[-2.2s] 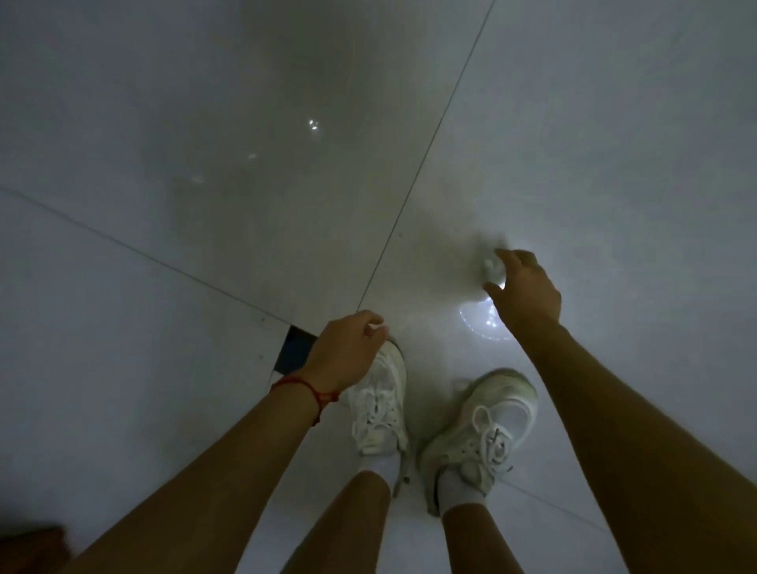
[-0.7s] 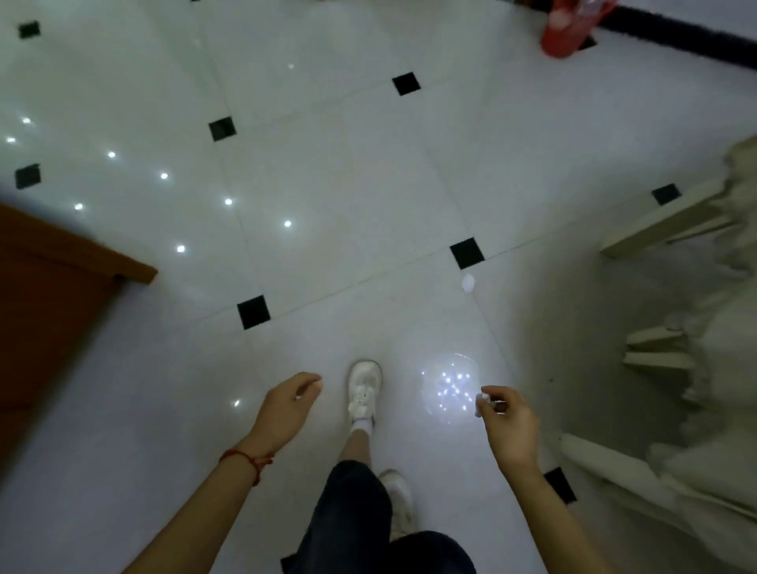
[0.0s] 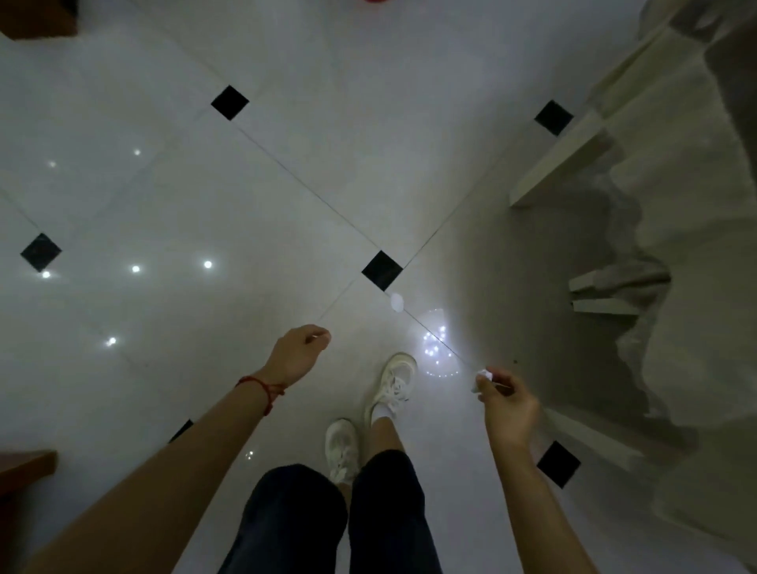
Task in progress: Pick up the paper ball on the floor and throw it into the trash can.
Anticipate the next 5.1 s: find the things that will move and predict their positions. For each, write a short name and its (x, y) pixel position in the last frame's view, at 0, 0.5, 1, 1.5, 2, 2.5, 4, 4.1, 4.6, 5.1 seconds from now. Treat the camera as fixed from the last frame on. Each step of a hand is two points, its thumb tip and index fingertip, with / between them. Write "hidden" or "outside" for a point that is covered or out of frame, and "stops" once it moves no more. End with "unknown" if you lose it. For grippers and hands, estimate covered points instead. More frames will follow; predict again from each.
small crumpled white paper ball: (483, 380) (463, 316) (444, 314) (443, 297) (435, 196) (508, 66) outside outside outside hidden
flattish white paper ball: (396, 302) (396, 302) (399, 305) (379, 279) (275, 170) (238, 31) outside outside outside hidden
left hand: (328, 335)/(329, 337) (390, 299)/(387, 293) (394, 315)/(395, 304) (377, 280)/(376, 283) (277, 173)/(278, 165) (239, 36)/(245, 34) outside outside outside outside
right hand: (481, 375)/(481, 370) (462, 312)/(463, 308) (443, 311)/(444, 307) (444, 292)/(444, 289) (434, 192)/(435, 186) (504, 60)/(503, 62) outside outside outside outside

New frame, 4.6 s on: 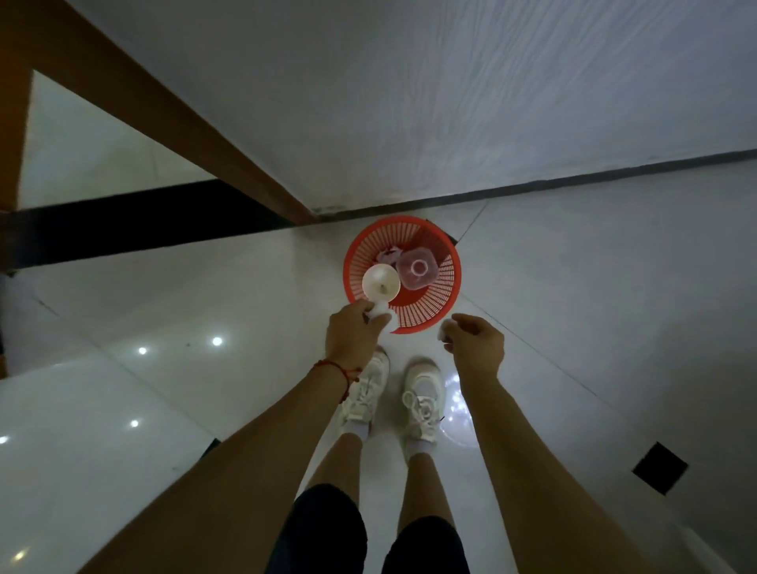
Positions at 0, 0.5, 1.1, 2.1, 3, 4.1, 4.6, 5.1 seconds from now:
left hand: (388, 311)/(378, 311) (380, 313)/(370, 298) (441, 493)/(448, 463) outside unknown
right hand: (445, 326)/(445, 322) (471, 323)/(476, 321) outside outside outside outside outside outside

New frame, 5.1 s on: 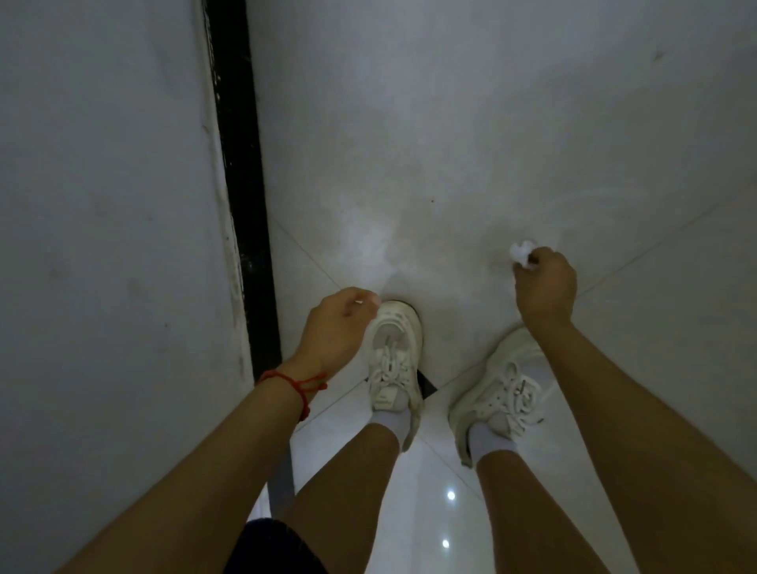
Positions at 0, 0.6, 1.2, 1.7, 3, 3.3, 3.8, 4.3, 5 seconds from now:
crumpled white paper ball: (523, 253) hidden hidden hidden hidden outside outside outside outside

